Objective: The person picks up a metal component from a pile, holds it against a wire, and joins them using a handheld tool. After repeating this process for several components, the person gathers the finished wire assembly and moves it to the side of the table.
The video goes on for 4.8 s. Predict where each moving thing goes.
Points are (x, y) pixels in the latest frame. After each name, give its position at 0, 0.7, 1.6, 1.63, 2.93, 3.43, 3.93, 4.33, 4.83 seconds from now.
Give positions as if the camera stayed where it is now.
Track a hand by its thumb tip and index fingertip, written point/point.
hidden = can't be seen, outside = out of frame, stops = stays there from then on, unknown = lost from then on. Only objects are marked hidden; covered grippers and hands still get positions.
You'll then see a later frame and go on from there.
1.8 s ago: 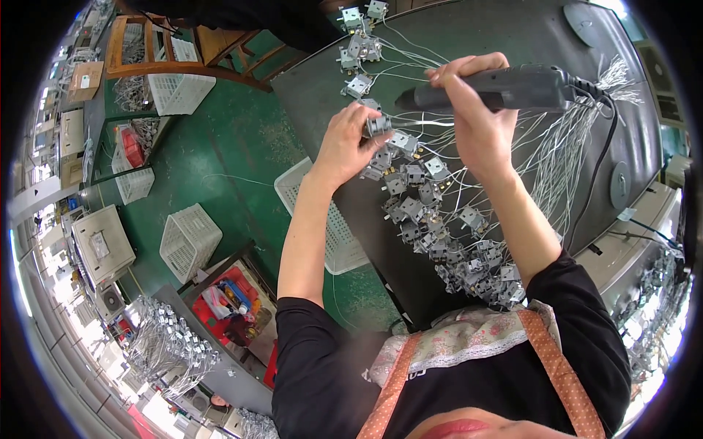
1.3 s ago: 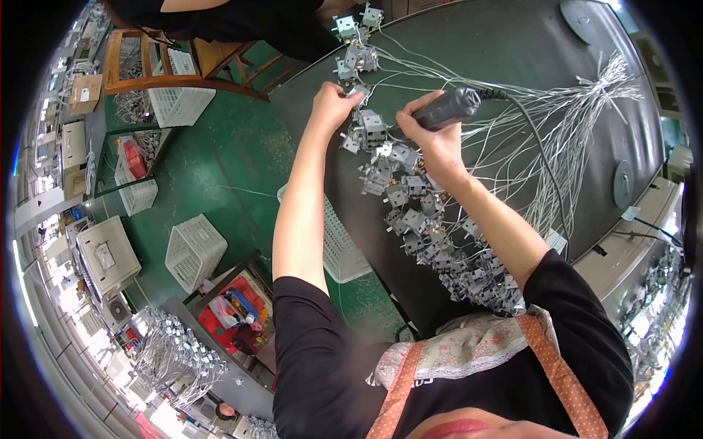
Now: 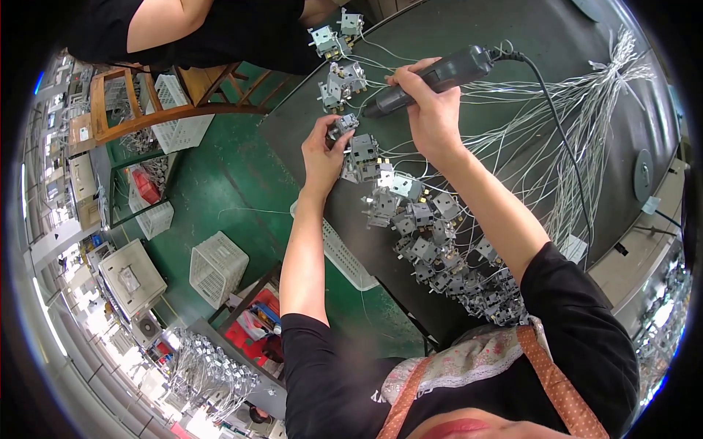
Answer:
dark grey corded electric screwdriver: (431, 80) (432, 79) (478, 75) (484, 77) (481, 87) (422, 103) (442, 105) (472, 128) (449, 127)
small square metal component: hidden hidden (348, 100) (352, 102) (356, 126) (351, 126) (351, 126) hidden hidden
small square metal component: hidden hidden hidden hidden (331, 93) (328, 90) (329, 104) (330, 120) (330, 121)
left hand: (351, 133)/(339, 119) (351, 132)/(339, 119) (364, 112)/(342, 86) (364, 116)/(342, 92) (369, 144)/(356, 118) (341, 95)/(310, 82) (334, 83)/(337, 86) (328, 103)/(341, 108) (325, 103)/(331, 109)
right hand: (399, 75)/(408, 70) (397, 74)/(405, 70) (421, 71)/(435, 62) (422, 71)/(434, 62) (418, 87)/(435, 72) (375, 115)/(390, 106) (389, 109)/(405, 99) (395, 121)/(430, 96) (376, 122)/(409, 96)

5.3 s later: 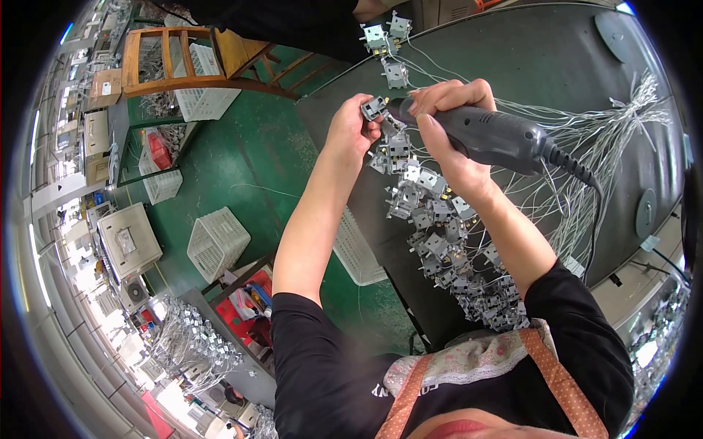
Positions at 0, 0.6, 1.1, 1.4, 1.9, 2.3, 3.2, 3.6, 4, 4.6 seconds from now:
dark grey corded electric screwdriver: (481, 133) (484, 104) (492, 118) (501, 104) (499, 91) (496, 93) (503, 88) (512, 94) (505, 101) (476, 110)
small square metal component: (395, 75) (395, 75) (394, 81) (392, 92) (391, 89) (391, 90) (392, 82) stops
small square metal component: (375, 37) (375, 37) (375, 37) (375, 37) (375, 37) (375, 37) (375, 37) (379, 34) (358, 97) (367, 108)
left hand: (367, 95)/(371, 101) (367, 92)/(363, 94) (407, 71)/(390, 76) (388, 74)/(388, 87) (386, 79)/(384, 87) (385, 80)/(385, 89) (368, 48)/(344, 57) (379, 41)/(374, 41) (352, 78)/(353, 88) (357, 97)/(361, 109)
right hand: (421, 118)/(443, 103) (438, 95)/(455, 90) (439, 109)/(458, 99) (450, 88)/(473, 80) (452, 72)/(469, 69) (451, 74)/(465, 70) (468, 76)/(479, 73) (472, 81)/(485, 80) (459, 88)/(482, 77) (421, 100)/(444, 88)

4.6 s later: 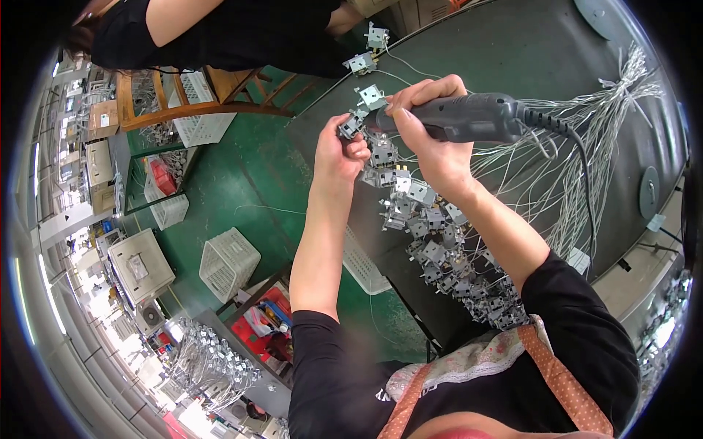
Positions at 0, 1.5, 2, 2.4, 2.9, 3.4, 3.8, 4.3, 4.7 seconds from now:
dark grey corded electric screwdriver: (453, 117) (497, 96) (470, 107) (468, 111) (460, 109) (492, 99) (503, 99) (503, 118) (485, 148)
small square metal component: (361, 64) (362, 95) (367, 135) (367, 136) (364, 136) hidden hidden hidden hidden
small square metal component: (377, 37) (377, 37) (377, 37) (377, 37) (377, 37) (377, 37) (369, 33) (355, 125) (367, 144)
left hand: (343, 114)/(348, 126) (356, 104)/(350, 81) (375, 139)/(365, 125) (379, 140)/(367, 126) (376, 141)/(365, 126) (370, 59)/(338, 45) (384, 32)/(370, 31) (353, 103)/(358, 109) (359, 127)/(366, 134)
right hand: (397, 115)/(418, 100) (454, 89)/(468, 80) (421, 106)/(437, 93) (418, 110)/(436, 97) (413, 111)/(428, 99) (455, 90)/(467, 83) (470, 89)/(486, 84) (452, 111)/(476, 96) (426, 142)/(455, 125)

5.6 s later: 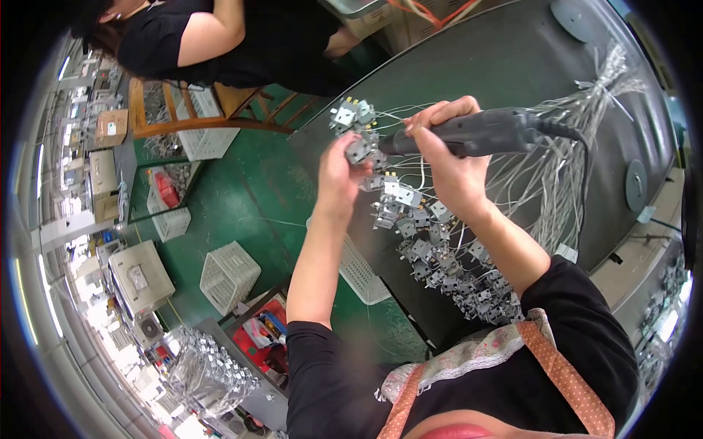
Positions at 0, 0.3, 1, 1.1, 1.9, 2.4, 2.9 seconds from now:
dark grey corded electric screwdriver: (464, 134) (474, 172) (672, 301) (670, 266) (604, 200) (622, 193) hidden
tied bundle of wires with metal components: (500, 192) (500, 192) (500, 192) (500, 192) (500, 192) (500, 192) (484, 162)
left hand: (341, 137)/(349, 143) (338, 161)/(305, 144) (449, 274)/(440, 246) (459, 281)/(453, 254) (453, 323)/(446, 308) (447, 342)/(437, 330) (437, 365)/(427, 359)
right hand: (409, 134)/(430, 121) (425, 184)/(435, 167) (669, 321)/(675, 290) (677, 267)/(676, 252) (615, 195)/(618, 196) (570, 95)/(586, 111) (558, 72)/(571, 84)

